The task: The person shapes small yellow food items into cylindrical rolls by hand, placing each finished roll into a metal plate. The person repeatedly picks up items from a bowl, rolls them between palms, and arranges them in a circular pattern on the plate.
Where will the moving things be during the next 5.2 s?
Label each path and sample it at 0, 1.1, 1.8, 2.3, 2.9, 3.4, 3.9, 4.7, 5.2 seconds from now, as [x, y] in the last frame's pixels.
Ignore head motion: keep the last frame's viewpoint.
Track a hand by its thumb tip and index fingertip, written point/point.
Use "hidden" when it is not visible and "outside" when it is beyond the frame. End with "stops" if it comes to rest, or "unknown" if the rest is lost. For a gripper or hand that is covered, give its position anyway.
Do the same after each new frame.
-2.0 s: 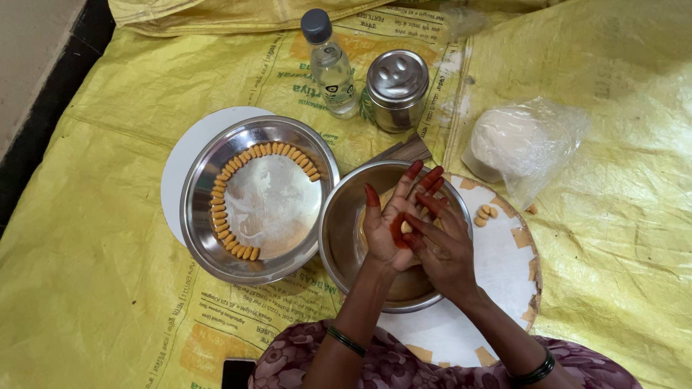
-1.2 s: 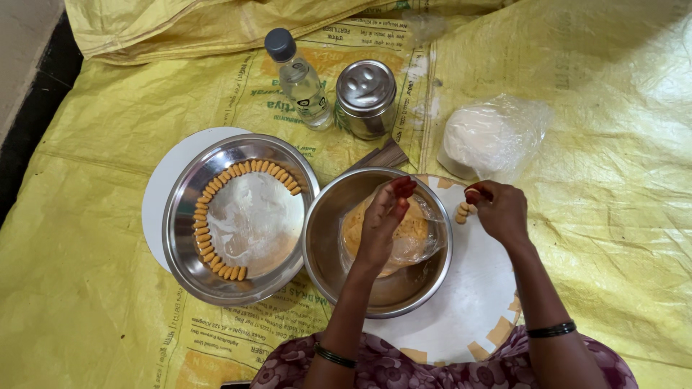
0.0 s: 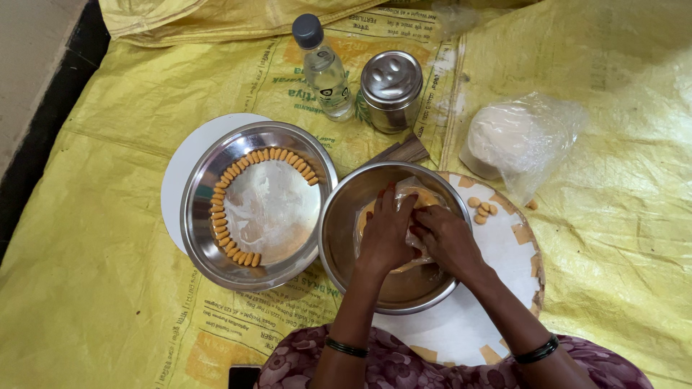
left hand: [419, 257]/[415, 194] [421, 259]/[418, 197] [422, 257]/[418, 197] [421, 258]/[417, 198] [424, 257]/[419, 197] [422, 207]/[426, 196] [440, 213]/[439, 205] [435, 214]/[438, 204] [436, 210]/[430, 201]
right hand: [416, 229]/[413, 217] [417, 223]/[420, 213] [430, 221]/[421, 211] [425, 224]/[416, 212] [435, 222]/[426, 211] [449, 210]/[444, 195] [445, 209]/[446, 202] stops

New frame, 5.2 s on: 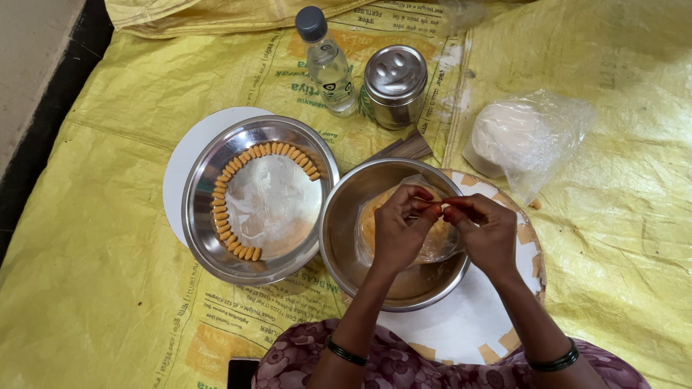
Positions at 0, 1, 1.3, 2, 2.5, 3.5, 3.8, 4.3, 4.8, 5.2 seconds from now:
small yellow dough ball: [444, 206] [437, 206] [444, 207] hidden hidden [404, 226] stops
left hand: [439, 207]/[432, 198] [430, 206]/[418, 194] [434, 208]/[422, 199] [394, 185]/[436, 171] [361, 189]/[409, 161] [360, 190]/[413, 161] [351, 187]/[405, 157] [357, 187]/[412, 159] stops
right hand: [446, 210]/[445, 200] [440, 218]/[435, 201] [444, 214]/[441, 199] [426, 228]/[422, 208] [411, 255]/[399, 228] [413, 249]/[409, 215] [414, 261]/[398, 235] [416, 255]/[401, 231] stops

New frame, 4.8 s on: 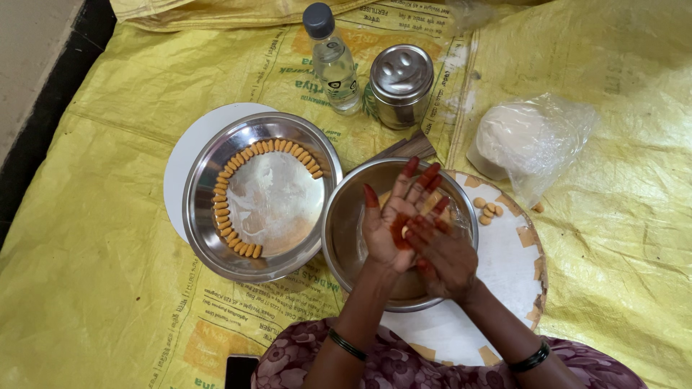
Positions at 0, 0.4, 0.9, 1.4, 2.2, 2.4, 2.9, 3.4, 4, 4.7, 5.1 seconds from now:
small yellow dough ball: [404, 231] [409, 228] [414, 224] [416, 224] [419, 224] [413, 224] [411, 220] [412, 220] hidden hidden [407, 221]
right hand: [419, 251]/[408, 230] [417, 255]/[407, 230] [428, 239]/[420, 216] [419, 250]/[411, 225] [425, 231]/[424, 216] [418, 243]/[415, 227] [421, 242]/[416, 217] [417, 245]/[421, 211] [416, 259]/[405, 231] [419, 256]/[406, 225] [419, 248]/[412, 215]

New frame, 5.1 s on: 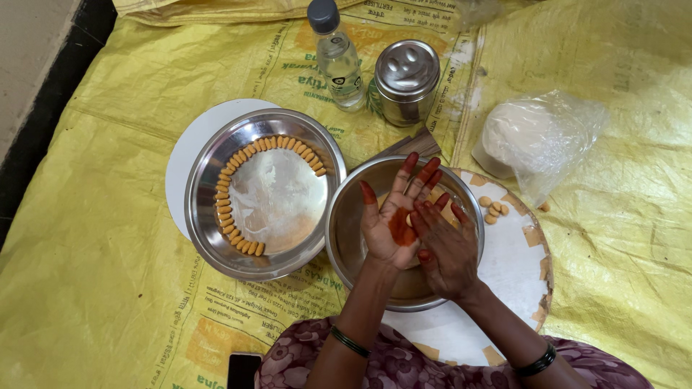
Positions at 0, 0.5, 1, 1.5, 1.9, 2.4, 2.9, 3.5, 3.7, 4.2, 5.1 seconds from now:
small yellow dough ball: [410, 219] [412, 222] [459, 205] [495, 189] [496, 194] stops
left hand: [358, 184]/[416, 155] [356, 183]/[417, 155] [384, 182]/[422, 159] [439, 203]/[438, 183] [434, 224]/[435, 207] [424, 247]/[425, 191] [424, 248]/[422, 191] [433, 250]/[422, 191] stops
right hand: [421, 246]/[415, 213] [429, 227]/[421, 206] [457, 211]/[458, 196] [500, 190]/[497, 181] [496, 193]/[499, 183] [427, 226]/[423, 210] [423, 227]/[421, 215] [425, 218]/[426, 212] [428, 219]/[430, 208] [436, 226]/[423, 208] [435, 222]/[427, 210]

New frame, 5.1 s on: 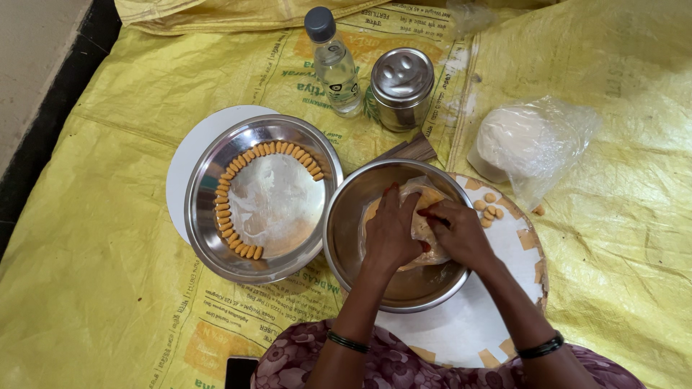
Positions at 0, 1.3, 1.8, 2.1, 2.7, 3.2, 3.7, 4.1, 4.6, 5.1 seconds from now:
left hand: [427, 250]/[416, 192] [436, 210]/[441, 198] [431, 206]/[432, 196] [440, 220]/[443, 196] [433, 211]/[429, 193] [436, 209]/[424, 187] [439, 210]/[422, 185] [441, 211]/[423, 186] [434, 207]/[419, 185] [440, 219]/[430, 193]
right hand: [430, 222]/[422, 211] [452, 214]/[449, 200] [449, 216]/[449, 198] [448, 212]/[449, 200] [443, 217]/[442, 203] [456, 213]/[448, 203] [449, 213]/[448, 203] stops

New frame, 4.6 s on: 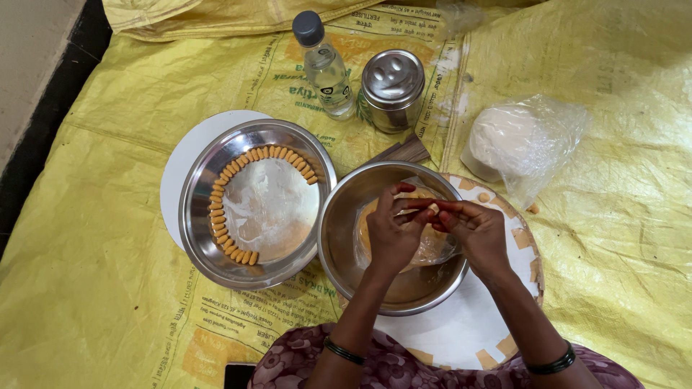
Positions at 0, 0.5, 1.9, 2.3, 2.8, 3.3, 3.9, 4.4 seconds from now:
left hand: [430, 209]/[414, 187] [436, 220]/[425, 195] [435, 212]/[417, 187] [434, 217]/[424, 189] [432, 215]/[421, 187] [434, 213]/[418, 189] [432, 216]/[419, 193] [355, 191]/[395, 164]
right hand: [442, 215]/[438, 204] [443, 214]/[441, 203] [443, 213]/[438, 203] [441, 215]/[439, 203] [439, 220]/[438, 204] [446, 212]/[440, 204] [439, 216]/[435, 205] [398, 258]/[390, 230]

